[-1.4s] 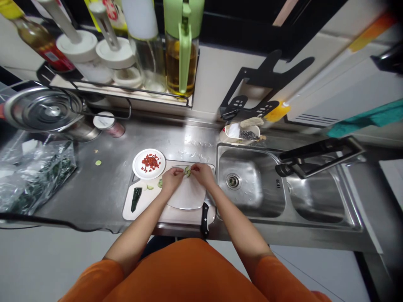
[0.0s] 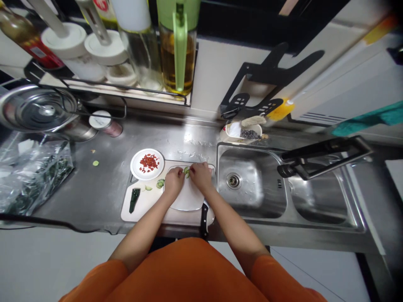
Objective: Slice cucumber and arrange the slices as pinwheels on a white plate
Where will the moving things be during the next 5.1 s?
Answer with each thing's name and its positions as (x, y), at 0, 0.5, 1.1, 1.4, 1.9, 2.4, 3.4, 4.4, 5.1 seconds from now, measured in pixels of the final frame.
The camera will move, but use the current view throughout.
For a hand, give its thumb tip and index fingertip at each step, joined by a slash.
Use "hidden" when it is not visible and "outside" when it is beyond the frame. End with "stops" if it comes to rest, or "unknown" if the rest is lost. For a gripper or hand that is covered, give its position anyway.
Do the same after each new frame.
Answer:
thin cucumber slice: hidden hidden hidden (162, 186) (184, 192) (195, 190) (201, 189) stops
left hand: (182, 173)/(183, 171) (169, 175)/(171, 173) (157, 186)/(157, 187) (162, 188)/(161, 188) (184, 192)/(183, 189) (189, 190)/(192, 190) (195, 198)/(197, 190) (196, 199)/(198, 190) (157, 186)/(154, 181)
right hand: (191, 169)/(191, 170) (198, 173)/(196, 173) (190, 196)/(188, 197) (185, 194)/(183, 192) (189, 189)/(188, 190) (200, 187)/(199, 189) (206, 196)/(204, 190) (204, 200)/(202, 188) (199, 203)/(197, 195)

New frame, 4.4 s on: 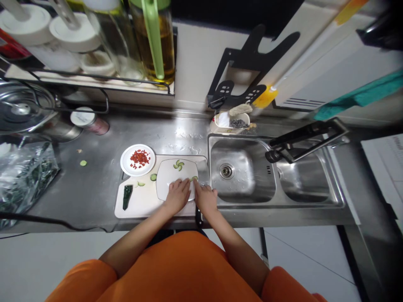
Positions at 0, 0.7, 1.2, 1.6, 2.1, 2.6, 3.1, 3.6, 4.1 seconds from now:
thin cucumber slice: hidden hidden (150, 179) (152, 176) (168, 183) (185, 189) (192, 181) (193, 178) (193, 178)
left hand: (189, 190)/(191, 181) (150, 180)/(147, 176) (153, 178)/(151, 177) (153, 178)/(151, 178) (167, 183)/(163, 179) (185, 183)/(184, 188) (189, 182)/(190, 178) (189, 176)/(191, 176) (189, 176)/(191, 176)
right hand: (198, 190)/(195, 179) (193, 194)/(191, 186) (192, 195)/(190, 189) (191, 194)/(189, 190) (183, 188)/(180, 184) (189, 187)/(188, 188) (195, 185)/(193, 186) (196, 181)/(195, 183) (196, 181)/(195, 183)

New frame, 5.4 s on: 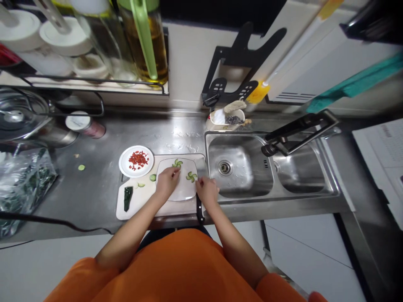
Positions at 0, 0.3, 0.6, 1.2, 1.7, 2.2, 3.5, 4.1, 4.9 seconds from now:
thin cucumber slice: hidden hidden (151, 178) (151, 178) (171, 186) (175, 188) (175, 191) (178, 194) (177, 195)
left hand: (177, 172)/(179, 171) (149, 180)/(147, 177) (150, 179)/(149, 176) (151, 179)/(149, 180) (171, 186)/(169, 186) (175, 188)/(174, 186) (175, 188)/(175, 185) (175, 189)/(177, 188) (174, 189)/(177, 190)
right hand: (198, 182)/(198, 184) (193, 188)/(194, 191) (188, 191)/(189, 194) (188, 193)/(188, 196) (177, 185)/(175, 181) (180, 186)/(179, 187) (181, 190)/(179, 192) stops

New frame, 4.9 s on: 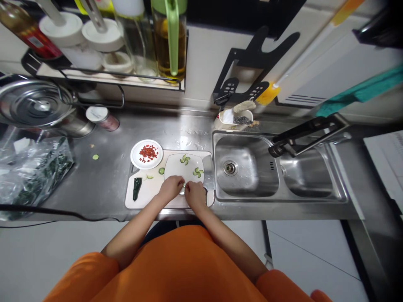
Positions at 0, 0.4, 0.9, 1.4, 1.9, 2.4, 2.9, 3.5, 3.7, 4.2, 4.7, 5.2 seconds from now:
thin cucumber slice: hidden hidden hidden hidden hidden (162, 170) (176, 180) (182, 180) (182, 183) stops
left hand: (181, 184)/(183, 184) (181, 183)/(182, 184) (181, 184)/(182, 185) (180, 182)/(181, 182) (161, 172)/(159, 169) (160, 172)/(160, 172) (176, 180)/(174, 180) (179, 177)/(180, 181) (180, 178)/(183, 185) (180, 183)/(178, 180) (180, 187)/(179, 186) (180, 189)/(180, 188)
right hand: (188, 186)/(187, 187) (188, 189)/(187, 190) (188, 194)/(186, 194) (188, 193)/(185, 192) (191, 191)/(189, 192) (191, 190)/(189, 192) (186, 181)/(183, 180) (185, 180)/(185, 182) stops

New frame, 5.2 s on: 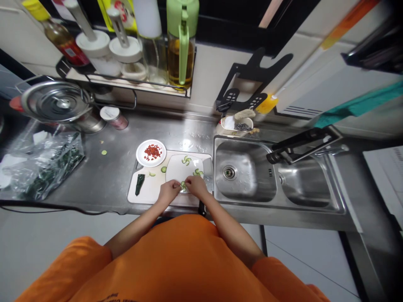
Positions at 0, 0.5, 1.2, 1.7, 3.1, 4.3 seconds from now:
left hand: (180, 187)/(180, 186) (180, 187)/(180, 186) (179, 188)/(181, 187) (179, 188)/(180, 189) (162, 172)/(161, 167) (161, 169)/(160, 170)

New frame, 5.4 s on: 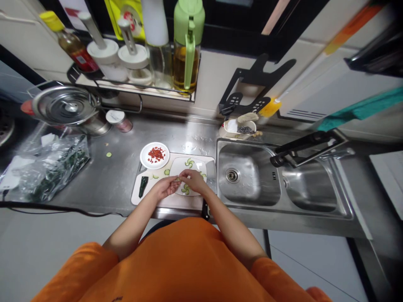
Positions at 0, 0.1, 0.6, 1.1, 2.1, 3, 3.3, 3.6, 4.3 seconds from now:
thin cucumber slice: hidden hidden hidden hidden hidden (167, 172) (167, 171) (167, 172) (180, 176)
left hand: (178, 175)/(179, 179) (177, 176)/(178, 177) (171, 174)/(171, 172) (170, 173)/(172, 172) (176, 184)/(176, 176) (163, 175)/(163, 171) (166, 173)/(166, 170) (165, 173)/(166, 173) (180, 177)/(180, 176)

